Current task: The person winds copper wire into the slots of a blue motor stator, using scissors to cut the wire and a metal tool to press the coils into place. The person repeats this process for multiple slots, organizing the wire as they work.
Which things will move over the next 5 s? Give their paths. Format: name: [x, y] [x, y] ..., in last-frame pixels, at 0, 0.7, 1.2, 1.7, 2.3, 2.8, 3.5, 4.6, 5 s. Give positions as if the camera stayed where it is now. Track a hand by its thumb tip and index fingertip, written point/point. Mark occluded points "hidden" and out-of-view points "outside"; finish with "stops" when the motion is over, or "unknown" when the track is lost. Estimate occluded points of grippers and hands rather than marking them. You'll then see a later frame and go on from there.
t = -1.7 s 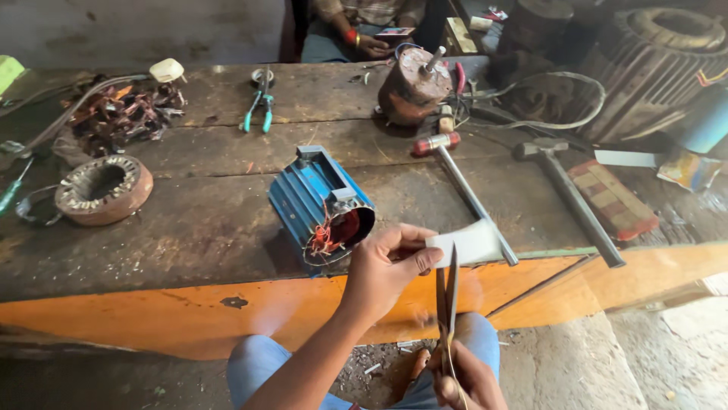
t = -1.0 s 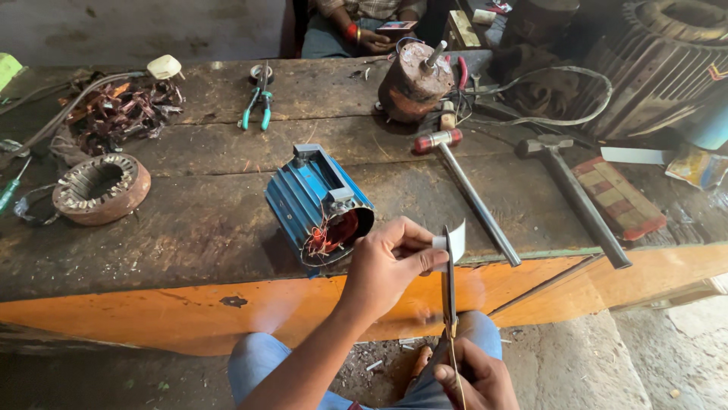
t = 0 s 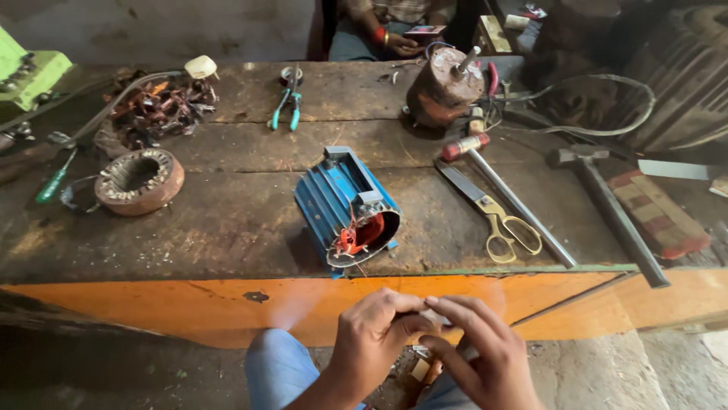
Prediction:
small white insulation paper piece: [430, 313] [384, 308] hidden hidden hidden hidden hidden hidden hidden
left hand: [427, 317]/[419, 305] [342, 301]/[343, 306] [314, 195]/[333, 177] [330, 190]/[337, 183] [329, 192]/[341, 180] [331, 193]/[341, 182] [336, 178]/[345, 153] [357, 257]/[338, 244] [352, 250]/[336, 247]
right hand: [437, 336]/[434, 296] [401, 320]/[407, 309] [365, 249]/[371, 239] [366, 247]/[373, 241] [369, 246]/[367, 236] [368, 266]/[363, 230] [424, 267]/[426, 237] [370, 253]/[368, 235] [371, 245]/[371, 235]

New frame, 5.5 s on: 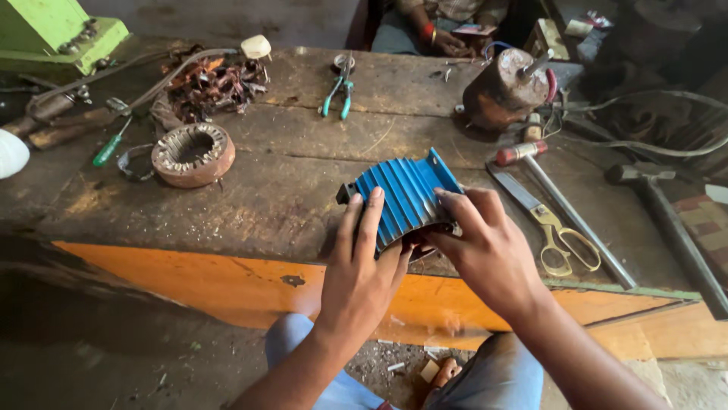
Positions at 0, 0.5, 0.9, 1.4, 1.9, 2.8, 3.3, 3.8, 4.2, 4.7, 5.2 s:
red-headed mallet with metal handle: [563, 205] [563, 205] [563, 205] [563, 205] [563, 205] [563, 205] [563, 205] [563, 205] [563, 205] [561, 193] [490, 298]
left hand: [406, 248]/[402, 230] [389, 269]/[399, 252] [370, 289]/[334, 169] [430, 334]/[430, 284] [393, 257]/[399, 243] [392, 249]/[384, 235] [377, 257]/[390, 240] [382, 254]/[392, 232] [371, 255]/[385, 235] [376, 237]/[371, 161] [419, 259]/[371, 191]
right hand: [440, 250]/[422, 236] [424, 248]/[418, 227] [458, 325]/[470, 296] [431, 234]/[434, 187] [409, 273]/[417, 246] [408, 263]/[409, 247] [414, 282]/[398, 252] [401, 255]/[413, 241] [398, 259]/[407, 250] [561, 207]/[569, 198] [495, 325]/[494, 280]

